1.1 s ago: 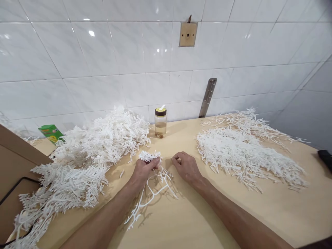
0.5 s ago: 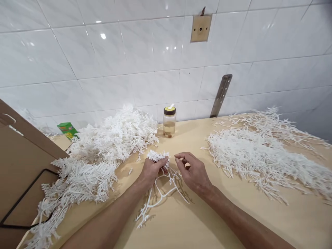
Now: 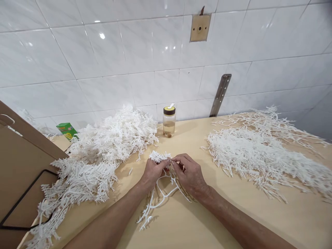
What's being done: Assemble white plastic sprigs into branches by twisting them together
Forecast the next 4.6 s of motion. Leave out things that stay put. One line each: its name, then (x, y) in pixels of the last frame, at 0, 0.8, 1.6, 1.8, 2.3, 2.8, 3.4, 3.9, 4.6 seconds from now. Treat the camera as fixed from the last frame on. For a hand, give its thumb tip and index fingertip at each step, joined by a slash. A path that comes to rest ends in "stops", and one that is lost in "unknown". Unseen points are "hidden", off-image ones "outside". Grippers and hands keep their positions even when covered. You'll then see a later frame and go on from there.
right hand: (175, 162)/(172, 163) (182, 160)/(181, 164) (175, 162)/(171, 163) (176, 162)/(171, 164) (176, 162)/(172, 165) (175, 164)/(173, 167) (175, 165)/(173, 168) (175, 168)/(174, 170) (184, 156)/(181, 158)

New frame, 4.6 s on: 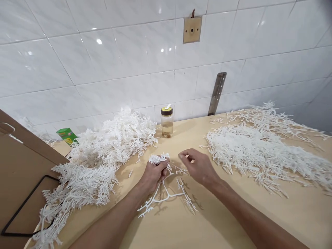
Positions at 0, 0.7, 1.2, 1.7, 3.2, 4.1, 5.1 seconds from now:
left hand: (172, 159)/(165, 166) (175, 161)/(170, 167) (172, 166)/(169, 166) (170, 157)/(163, 162) (176, 163)/(169, 168) (175, 165)/(169, 166) (169, 156)/(164, 165)
right hand: (182, 155)/(180, 158) (175, 165)/(174, 170) (174, 168)/(173, 169) (198, 148)/(199, 150) (184, 158)/(184, 161) (182, 159)/(176, 156) (176, 162)/(177, 165)

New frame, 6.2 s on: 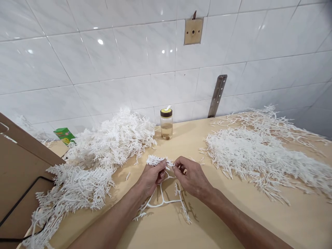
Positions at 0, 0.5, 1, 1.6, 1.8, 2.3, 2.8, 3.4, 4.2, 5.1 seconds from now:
right hand: (175, 167)/(176, 171) (181, 166)/(182, 170) (184, 158)/(186, 164) (172, 169)/(174, 172) (172, 171)/(176, 173) (170, 172)/(174, 177) (169, 172)/(174, 175) (188, 156)/(189, 155) (172, 167)/(176, 172) (187, 155)/(191, 159)

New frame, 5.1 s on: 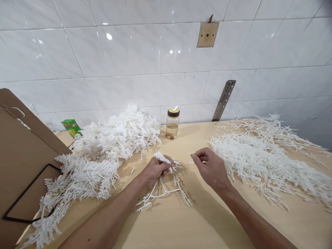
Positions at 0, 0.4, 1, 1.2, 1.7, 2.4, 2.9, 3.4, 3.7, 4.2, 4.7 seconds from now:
white plastic branch with leafy tip: (163, 181) (166, 186) (167, 185) (168, 185) (165, 184) (167, 186) (167, 184) (165, 185) (164, 183) (165, 183) (167, 188)
left hand: (175, 164)/(172, 165) (177, 166)/(175, 167) (182, 167)/(176, 169) (181, 170)/(176, 171) (175, 164)/(174, 167) (184, 167)/(174, 173) (184, 166)/(171, 172) (180, 167)/(174, 174) (171, 158)/(172, 162) (173, 158)/(174, 166) (183, 171)/(177, 180)
right hand: (193, 155)/(196, 159) (185, 161)/(183, 160) (180, 164)/(182, 169) (182, 165)/(183, 170) (196, 157)/(196, 158) (181, 165)/(179, 169) (183, 164)/(182, 168) (204, 154)/(203, 157) (204, 153)/(201, 153) (179, 170)/(177, 174) (179, 166)/(177, 163)

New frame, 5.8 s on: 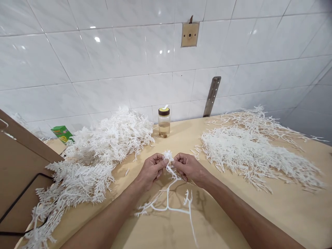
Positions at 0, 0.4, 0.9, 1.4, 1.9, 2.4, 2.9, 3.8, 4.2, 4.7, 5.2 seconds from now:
white plastic branch with leafy tip: (169, 190) (161, 187) (163, 189) (165, 190) (162, 189) (162, 189) (161, 190) (160, 189) (159, 190) (160, 191) (157, 191)
left hand: (170, 159)/(164, 162) (169, 159)/(161, 161) (170, 161)/(167, 162) (170, 163)/(168, 165) (169, 160)/(163, 165) (169, 159)/(164, 165) (169, 159)/(164, 166) (171, 161)/(164, 166) (170, 159)/(165, 167) (174, 162)/(167, 170) (169, 160)/(163, 169)
right hand: (171, 161)/(176, 165) (171, 163)/(172, 166) (173, 160)/(172, 161) (174, 158)/(175, 160) (173, 158)/(173, 159) (174, 158)/(173, 162) (173, 157)/(177, 164) (173, 160)/(173, 163) (173, 159)/(176, 165) (177, 159)/(176, 164) (184, 153)/(184, 151)

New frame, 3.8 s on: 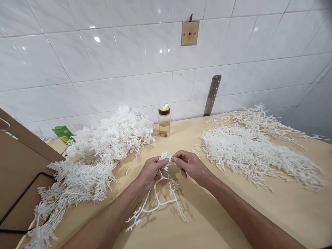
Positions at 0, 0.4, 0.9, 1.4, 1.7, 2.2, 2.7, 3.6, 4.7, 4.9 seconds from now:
right hand: (173, 158)/(173, 162) (173, 158)/(176, 164) (177, 158)/(176, 163) (185, 152)/(184, 150) (172, 160)/(169, 161) (172, 159)/(171, 161) (173, 161)/(172, 163) (185, 152)/(181, 151) (172, 161)/(170, 164) (171, 161)/(172, 165)

